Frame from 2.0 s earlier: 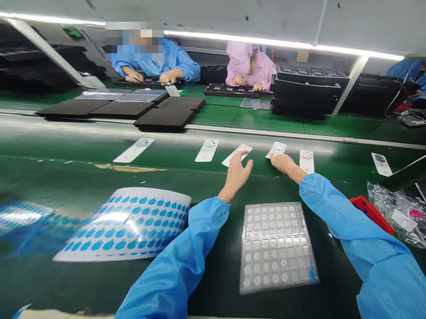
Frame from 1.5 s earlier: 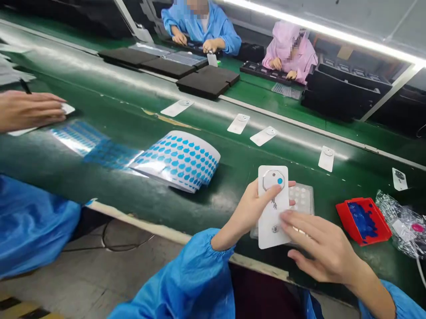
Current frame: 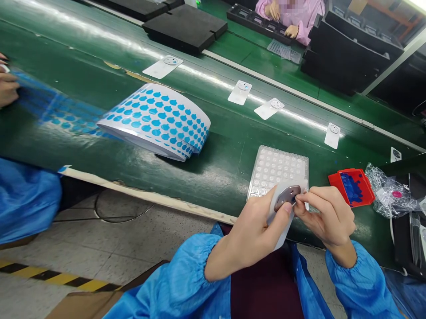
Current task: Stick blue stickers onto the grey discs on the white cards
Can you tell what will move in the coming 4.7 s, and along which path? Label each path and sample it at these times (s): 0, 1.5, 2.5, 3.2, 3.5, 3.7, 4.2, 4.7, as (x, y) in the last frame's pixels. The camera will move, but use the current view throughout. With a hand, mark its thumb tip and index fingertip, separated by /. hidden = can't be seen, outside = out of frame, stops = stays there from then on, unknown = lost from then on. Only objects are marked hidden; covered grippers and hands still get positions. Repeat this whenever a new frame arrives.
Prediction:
white card with grey disc: (282, 213) (261, 192) (257, 193) (270, 204) (270, 205) (271, 204) (272, 206) (275, 203)
left hand: (289, 204)/(289, 218) (268, 171)/(269, 171) (264, 175)/(261, 182) (276, 189)/(276, 197) (276, 191)/(278, 196) (278, 193)/(284, 190) (279, 195)/(285, 197) (281, 198)/(289, 194)
right hand: (297, 198)/(295, 198) (358, 180)/(360, 179) (286, 200)/(282, 197) (286, 191)/(289, 192) (282, 190)/(285, 192) (280, 190)/(283, 194) (281, 192)/(284, 197) (281, 194)/(291, 201)

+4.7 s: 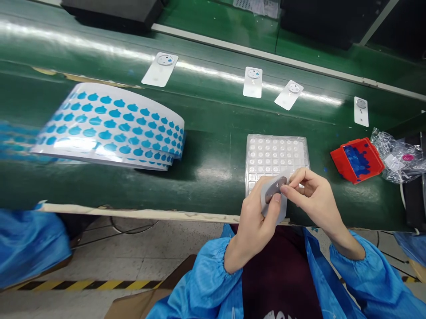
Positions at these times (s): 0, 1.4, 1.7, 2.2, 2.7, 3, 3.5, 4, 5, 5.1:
white card with grey disc: (274, 198) (249, 79) stops
white card with grey disc: (253, 82) (270, 79) (273, 98) (289, 177) (268, 199) (270, 200) (272, 207) (272, 214) (272, 208) (272, 207)
left hand: (280, 193)/(288, 185) (268, 99)/(267, 90) (295, 106)/(297, 100) (287, 160)/(288, 159) (279, 180)/(281, 187) (281, 183)/(287, 182) (282, 186)/(288, 183) (283, 187)/(282, 201) (285, 177)/(281, 188) (284, 174)/(279, 187)
right hand: (279, 189)/(292, 192) (316, 159)/(306, 158) (333, 150)/(315, 146) (295, 182)/(292, 191) (292, 173)/(286, 174) (291, 178)/(286, 180) (294, 187)/(286, 188) (295, 181)/(292, 188) (300, 181)/(288, 179) (303, 180)/(287, 177)

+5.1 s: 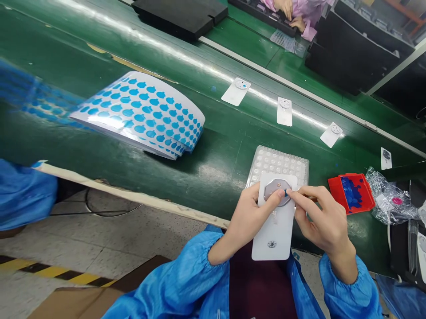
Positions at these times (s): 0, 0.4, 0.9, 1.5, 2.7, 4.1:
white card with grey disc: (274, 218) (275, 215) (277, 217) (279, 215) (280, 209) (248, 199)
left hand: (286, 190)/(278, 202) (288, 187)/(281, 198) (290, 190)/(282, 203) (290, 186)/(280, 202) (282, 207)/(293, 198) (243, 177)/(248, 185)
right hand: (301, 200)/(288, 194) (291, 196)/(287, 192) (294, 194)/(290, 194) (295, 191)/(294, 189) (292, 205)/(292, 211) (360, 194)/(355, 192)

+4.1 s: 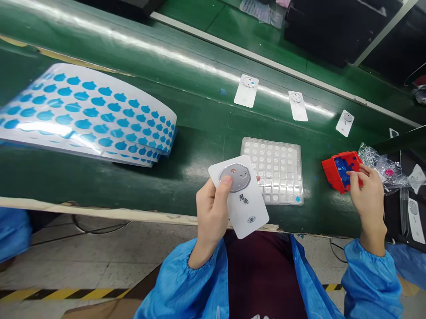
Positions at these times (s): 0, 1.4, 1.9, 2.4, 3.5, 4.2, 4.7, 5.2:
white card with grey disc: (240, 196) (258, 202) (259, 205) (260, 204) (256, 71) (254, 85) stops
white card with grey disc: (246, 90) (246, 90) (246, 90) (246, 90) (246, 90) (323, 85) (304, 180) (272, 197)
left hand: (229, 174)/(238, 182) (256, 182)/(260, 194) (258, 184)/(267, 186) (260, 187)/(272, 180) (264, 73)/(255, 62) (296, 94)/(289, 89) (300, 188)/(297, 178) (276, 187)/(275, 197)
right hand: (355, 172)/(349, 171) (272, 182)/(272, 182) (269, 185)/(269, 184) (270, 185)/(273, 184) (316, 162)/(306, 160) (316, 161)/(308, 160) (312, 164)/(316, 153) (290, 179)/(285, 177)

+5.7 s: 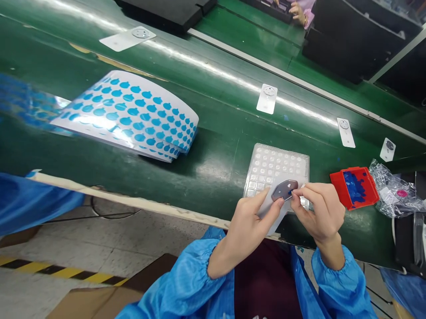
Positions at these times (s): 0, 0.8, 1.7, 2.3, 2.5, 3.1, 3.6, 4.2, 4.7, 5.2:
white card with grey disc: (278, 205) (280, 209) (281, 210) (274, 215) (275, 213) (273, 207) (275, 206) (268, 217) (269, 220) (271, 223)
left hand: (282, 199)/(283, 210) (284, 204)/(282, 218) (287, 202)/(289, 205) (277, 206)/(278, 211) (278, 209)/(279, 211) (272, 207)/(275, 209) (269, 213)/(270, 221) (275, 207)/(277, 208) (276, 208)/(277, 214) (278, 211)/(280, 214)
right hand: (296, 191)/(294, 193) (299, 191)/(297, 198) (291, 195)/(288, 182) (283, 200)/(277, 205) (281, 203)/(280, 209) (280, 207)/(274, 184) (286, 207)/(276, 190) (289, 202)/(286, 204) (284, 209)/(281, 210) (288, 209)/(285, 213)

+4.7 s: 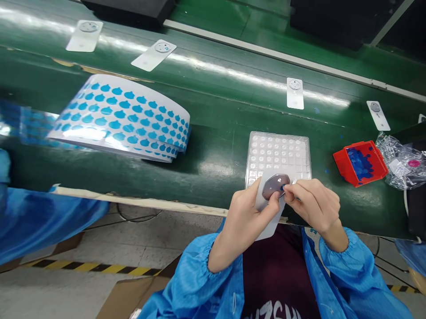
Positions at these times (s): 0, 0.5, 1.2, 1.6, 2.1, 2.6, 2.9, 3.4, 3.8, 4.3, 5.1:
white card with grey disc: (272, 204) (273, 206) (272, 206) (271, 203) (269, 204) (269, 193) (269, 191) (273, 194) (274, 200) (274, 200) (287, 182)
left hand: (276, 191)/(278, 197) (278, 194)/(281, 196) (280, 193)/(283, 196) (275, 191)/(275, 200) (272, 193)/(272, 203) (272, 195)/(281, 187) (269, 197)/(282, 177) (273, 187)/(275, 188) (276, 191)/(274, 197) (274, 193)/(273, 198) (278, 190)/(283, 194)
right hand: (285, 191)/(281, 192) (289, 191)/(285, 194) (290, 188)/(287, 192) (290, 195)/(280, 193) (288, 202)/(278, 192) (283, 198)/(274, 185) (287, 191)/(274, 186) (295, 181)/(294, 159) (288, 189)/(286, 181) (284, 191)/(286, 186) (288, 188)/(286, 166)

